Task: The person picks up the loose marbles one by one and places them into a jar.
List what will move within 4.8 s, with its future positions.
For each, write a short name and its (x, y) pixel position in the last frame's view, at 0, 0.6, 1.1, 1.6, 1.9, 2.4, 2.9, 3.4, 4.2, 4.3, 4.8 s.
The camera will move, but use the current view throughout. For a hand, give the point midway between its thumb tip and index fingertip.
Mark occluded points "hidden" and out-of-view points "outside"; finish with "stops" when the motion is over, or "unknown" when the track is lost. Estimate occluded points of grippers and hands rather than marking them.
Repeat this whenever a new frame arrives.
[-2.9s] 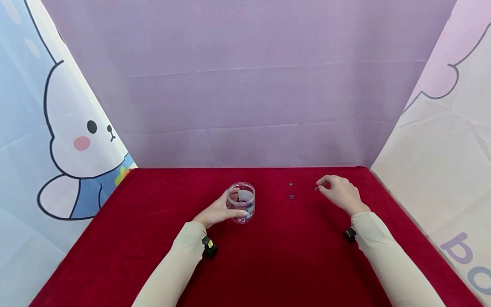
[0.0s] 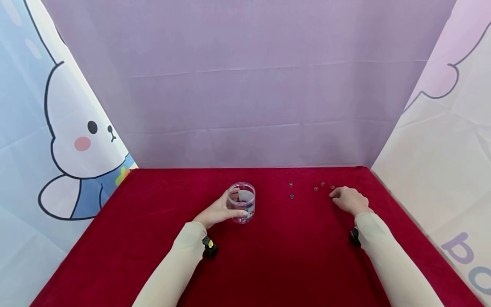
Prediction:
small glass marble: (332, 197) (330, 195) (325, 194) (319, 191) (312, 189) (301, 186) (292, 185) (280, 184) (263, 185) (261, 185) (254, 186)
right hand: (332, 198) (329, 196) (324, 194) (318, 193) (312, 191) (301, 188) (290, 187) (279, 187) (261, 188) (260, 187) (252, 188)

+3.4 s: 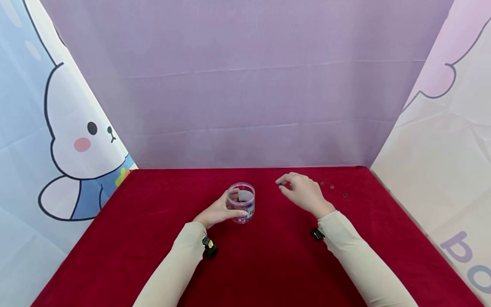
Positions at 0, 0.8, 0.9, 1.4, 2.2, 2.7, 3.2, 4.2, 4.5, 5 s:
small glass marble: (279, 184) (262, 185) (260, 185) (253, 186) (245, 186) (243, 185) hidden hidden hidden hidden
right hand: (278, 187) (261, 187) (259, 187) (251, 188) (243, 187) (241, 187) (242, 186) (261, 183) (268, 184) (288, 185)

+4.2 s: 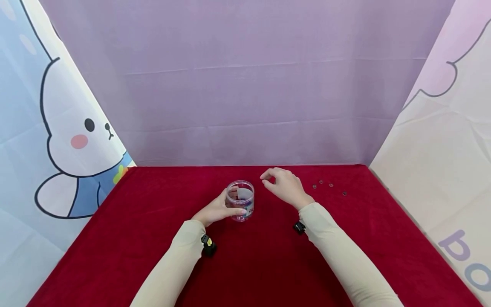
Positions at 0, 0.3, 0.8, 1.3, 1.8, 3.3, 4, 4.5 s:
right hand: (260, 182) (268, 183) (288, 184) (305, 187) (323, 187) (343, 194) (343, 192) (340, 191)

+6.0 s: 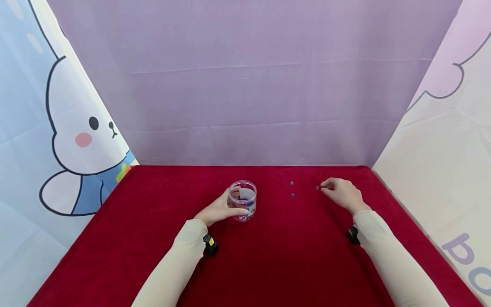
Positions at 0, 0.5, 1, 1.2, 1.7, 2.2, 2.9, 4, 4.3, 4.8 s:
small glass marble: (322, 187) (311, 186) (301, 185) (297, 184) (286, 182) (274, 181) (257, 183) (242, 186) hidden hidden
right hand: (321, 188) (310, 187) (300, 187) (297, 186) (284, 184) (273, 183) (255, 185) (240, 188) (240, 188) (243, 186)

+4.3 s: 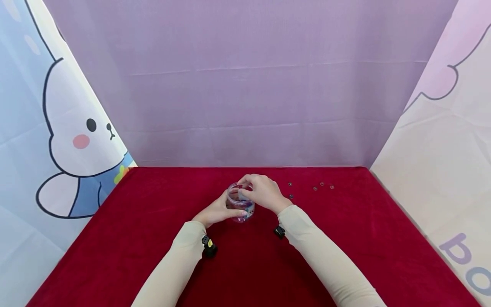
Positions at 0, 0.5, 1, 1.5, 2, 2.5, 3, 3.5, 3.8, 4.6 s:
small blue glass marble: (291, 196) (291, 196) (291, 196) (291, 196) (291, 196) (291, 196) (291, 196) (291, 195) (290, 195) (281, 186)
right hand: (238, 189) (241, 187) (255, 184) (270, 188) (283, 188) (288, 194) (288, 197) (289, 197) (288, 196) (279, 189)

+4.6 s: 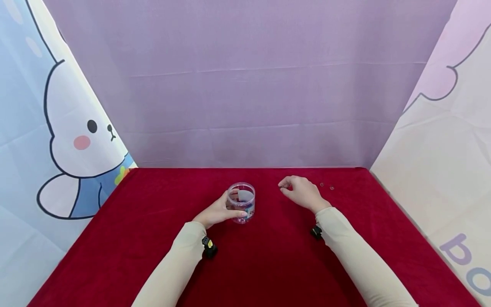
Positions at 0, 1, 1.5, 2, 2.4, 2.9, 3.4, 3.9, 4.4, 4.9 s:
small blue glass marble: (281, 187) (261, 185) (251, 189) (242, 193) (238, 195) hidden hidden hidden hidden hidden
right hand: (279, 189) (260, 188) (249, 192) (240, 196) (237, 196) (243, 193) (253, 189) (265, 189) (277, 189) (287, 189)

